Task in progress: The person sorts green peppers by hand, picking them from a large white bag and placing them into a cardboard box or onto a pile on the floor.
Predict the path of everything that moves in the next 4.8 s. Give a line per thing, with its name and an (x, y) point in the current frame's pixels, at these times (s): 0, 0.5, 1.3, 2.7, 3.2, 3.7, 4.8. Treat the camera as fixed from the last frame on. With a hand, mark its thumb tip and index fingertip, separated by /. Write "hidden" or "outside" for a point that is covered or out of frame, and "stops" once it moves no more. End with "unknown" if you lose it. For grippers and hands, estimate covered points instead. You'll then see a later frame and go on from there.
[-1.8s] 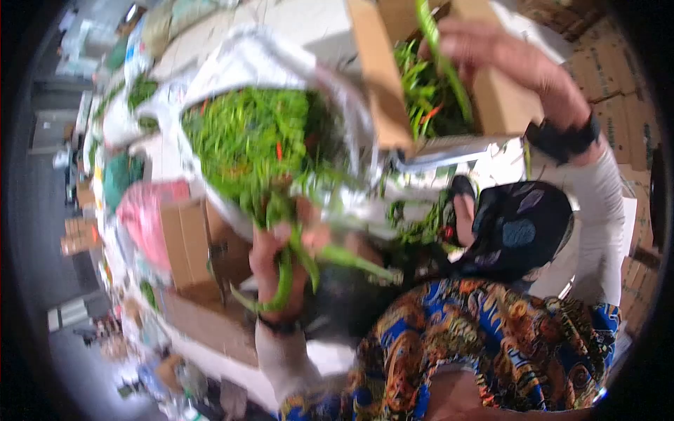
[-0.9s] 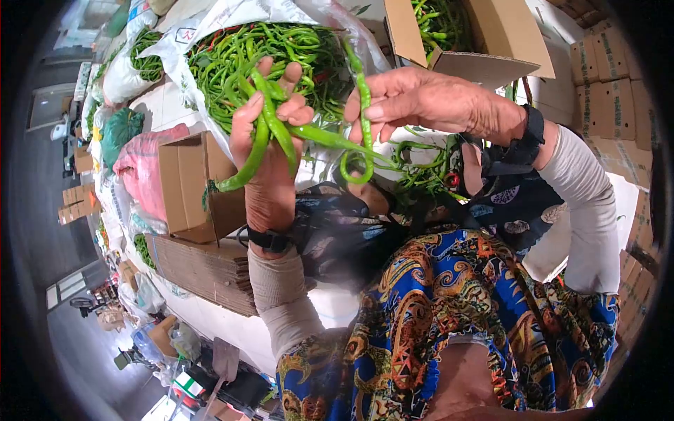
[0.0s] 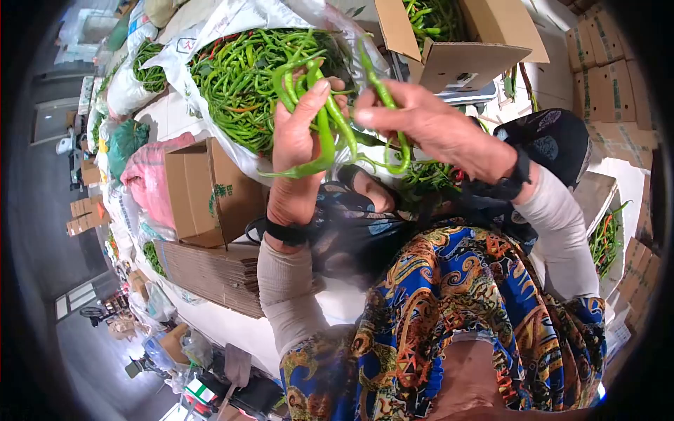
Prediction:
bunch of green peppers: (314, 111) (322, 103) (335, 98) (443, 112) (392, 107) (411, 107) (441, 6)
thin curled green pepper: (391, 107) (386, 103) (429, 119) hidden hidden hidden hidden
left hand: (320, 85)/(317, 62) (328, 85)/(320, 71) (306, 76)/(342, 61) (395, 98)/(386, 77) (395, 89)/(400, 80) (409, 96)/(411, 76) outside
right hand: (356, 118)/(360, 118) (367, 118)/(367, 127) (407, 120)/(401, 116) (426, 126)/(413, 120) (432, 106)/(400, 118) (444, 120)/(425, 120) (432, 131)/(422, 138)

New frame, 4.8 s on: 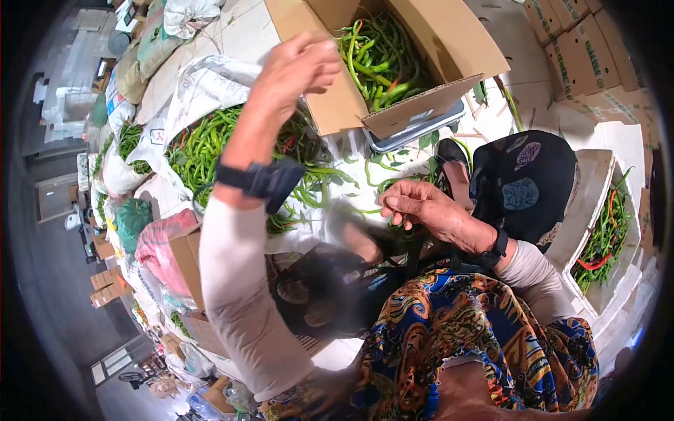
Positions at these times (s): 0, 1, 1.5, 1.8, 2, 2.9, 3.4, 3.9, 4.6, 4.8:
left hand: (326, 50)/(322, 47) (395, 73)/(384, 66) (402, 44)/(403, 47) (410, 30)/(407, 40) (405, 17)/(411, 37) (223, 159)/(235, 155) (304, 210)/(303, 208) (234, 127)/(222, 118) (268, 142)/(264, 126) (300, 171)/(296, 152)
right hand: (390, 200)/(384, 207) (404, 185)/(398, 188) (405, 190)/(398, 193) (413, 202)/(404, 198) (398, 196)/(393, 200) (397, 185)/(395, 191) (365, 202)/(368, 205) (285, 137)/(291, 138) (276, 121)/(273, 134) (300, 137)/(298, 138)

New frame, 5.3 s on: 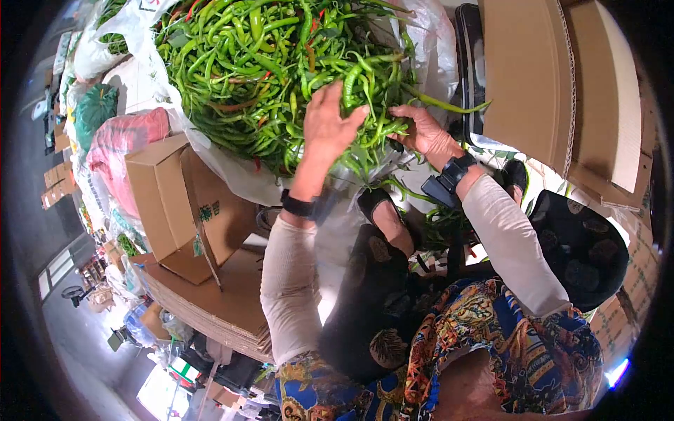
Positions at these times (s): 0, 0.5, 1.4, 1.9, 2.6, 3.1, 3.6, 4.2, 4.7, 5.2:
bunch of green peppers: (363, 105) (346, 113) (355, 125) (332, 133) (243, 223) (516, 412) (523, 335) (516, 347) (530, 307) (515, 302)
long slender green pepper: hidden hidden hidden hidden (303, 245) (508, 404) (525, 332) (524, 341) (559, 322) (555, 327)
long wavy green pepper: hidden hidden hidden hidden (56, 160) hidden (594, 325) (584, 346) (595, 258) (591, 247)
left hand: (362, 107)/(338, 81) (313, 135)/(314, 131) (366, 127)/(339, 120) (360, 156)/(344, 128) (260, 286)/(296, 112) outside/(564, 314) (532, 358)/(561, 278) (528, 368)/(570, 279) (534, 323)/(561, 266) (535, 312)/(544, 253)
right hand: (395, 107)/(389, 105) (386, 108)/(370, 80) (375, 119)/(367, 123) (375, 184)/(373, 130) (548, 290)/(540, 247) (605, 330)/(618, 265) (587, 315)/(594, 270) (564, 353)/(551, 319) (560, 341)/(561, 302) (591, 308)/(577, 294)

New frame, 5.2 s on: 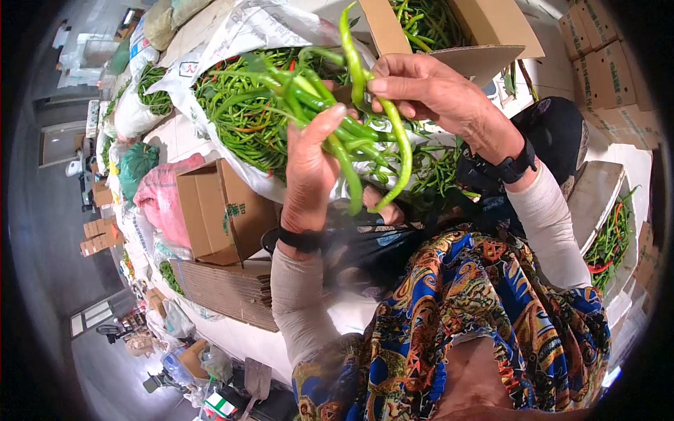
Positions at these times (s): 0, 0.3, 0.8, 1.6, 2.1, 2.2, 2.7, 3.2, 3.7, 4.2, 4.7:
bunch of green peppers: (321, 111) (330, 116) (333, 126) (330, 119) (323, 115) (321, 115) (337, 105) (319, 112) (335, 109) (333, 112) (347, 109)
long slender green pepper: (398, 128) (406, 124) (422, 106) (426, 108) (466, 43) hidden hidden hidden hidden hidden hidden
long wavy green pepper: (356, 68) (338, 87) (349, 114) (375, 88) (452, 28) hidden hidden hidden hidden hidden hidden
orange-green pepper: hidden hidden hidden hidden hidden hidden (302, 77) (303, 93) (318, 78) (434, 67) hidden
long dark green pepper: hidden hidden hidden hidden (339, 139) (340, 140) (346, 103) (347, 139) (356, 128) (363, 119) (365, 120)
left hand: (335, 109)/(330, 88) (349, 114)/(347, 93) (337, 120)/(346, 97) (328, 108)/(337, 87) (320, 110)/(329, 84) (319, 109)/(327, 82) (357, 112)/(353, 87) (322, 113)/(332, 76) (353, 123)/(359, 91) (333, 105)/(339, 80) (356, 114)/(356, 78)
right hand: (374, 84)/(377, 93) (381, 76)/(374, 92) (404, 59)/(379, 69) (392, 106)/(404, 112) outside outside (379, 137)/(383, 122) (444, 157)/(440, 140) (350, 102)/(355, 90) (423, 79)/(415, 79) (419, 137)/(423, 127)

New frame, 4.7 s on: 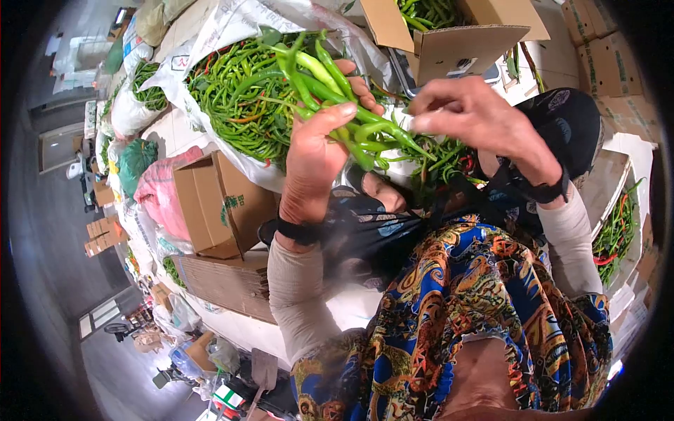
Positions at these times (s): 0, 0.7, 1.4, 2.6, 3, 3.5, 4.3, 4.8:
bunch of green peppers: (337, 100) (305, 93) (305, 87) (320, 106) (325, 100) (334, 105) (310, 113) (292, 117)
long dark green pepper: (358, 112) (376, 94) (424, 38) hidden hidden hidden hidden hidden
hooked green pepper: hidden hidden hidden (329, 93) (335, 92) (365, 76) (402, 63) (467, 22)
pale green pepper: hidden hidden hidden (307, 77) (306, 71) (319, 81) (391, 67) (431, 20)
curved green pepper: hidden hidden hidden (330, 167) (344, 156) (356, 154) (336, 150) (319, 139)
slim curved green pepper: hidden hidden hidden hidden hidden hidden (348, 135) (332, 122)
left hand: (347, 106)/(348, 66) (322, 96)/(320, 72) (306, 88)/(302, 62) (322, 109)/(338, 80) (322, 93)/(334, 65) (334, 102)/(346, 59) (301, 97)/(307, 75) (271, 92)/(277, 75)
right hand: (419, 130)/(424, 118) (439, 128)/(449, 116) (467, 123)/(473, 121) (440, 135)/(442, 132) (359, 140)/(367, 144) (360, 100)/(352, 101) (384, 83)/(375, 75) outside

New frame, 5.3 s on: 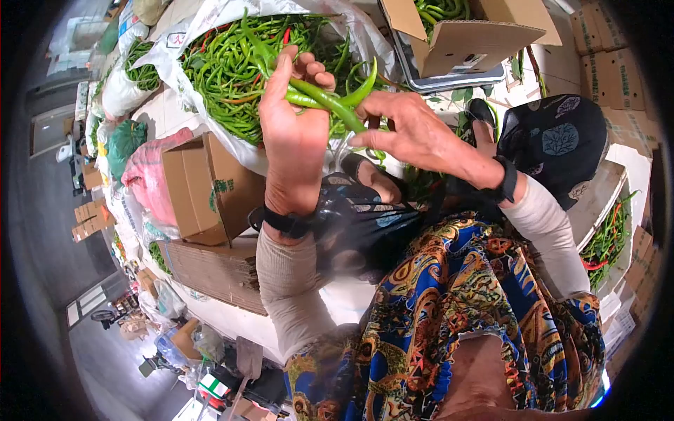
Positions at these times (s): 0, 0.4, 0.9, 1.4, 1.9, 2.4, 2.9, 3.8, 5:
bunch of green peppers: (295, 89) (282, 90) (287, 83) (303, 76) (353, 29) (443, 57) outside hidden hidden
curved green pepper: (335, 105) (359, 80) hidden hidden hidden hidden hidden hidden hidden
slim curved green pepper: (356, 97) (322, 108) (331, 112) (341, 117) (448, 55) (456, 35) hidden hidden hidden
left hand: (279, 59)/(293, 49) (267, 64)/(290, 49) (278, 61)/(297, 43) (306, 62)/(325, 48) (353, 76)/(352, 53) (400, 106)/(394, 86) (407, 173)/(416, 143) (353, 92)/(335, 57) (275, 80)/(265, 73)
right hand: (357, 146)/(363, 120) (385, 101)/(370, 115) (438, 147)/(435, 130) (366, 133)/(366, 110) (458, 60)/(437, 62) (457, 35)/(430, 29) outside (423, 170)/(416, 157) (415, 180)/(400, 165)

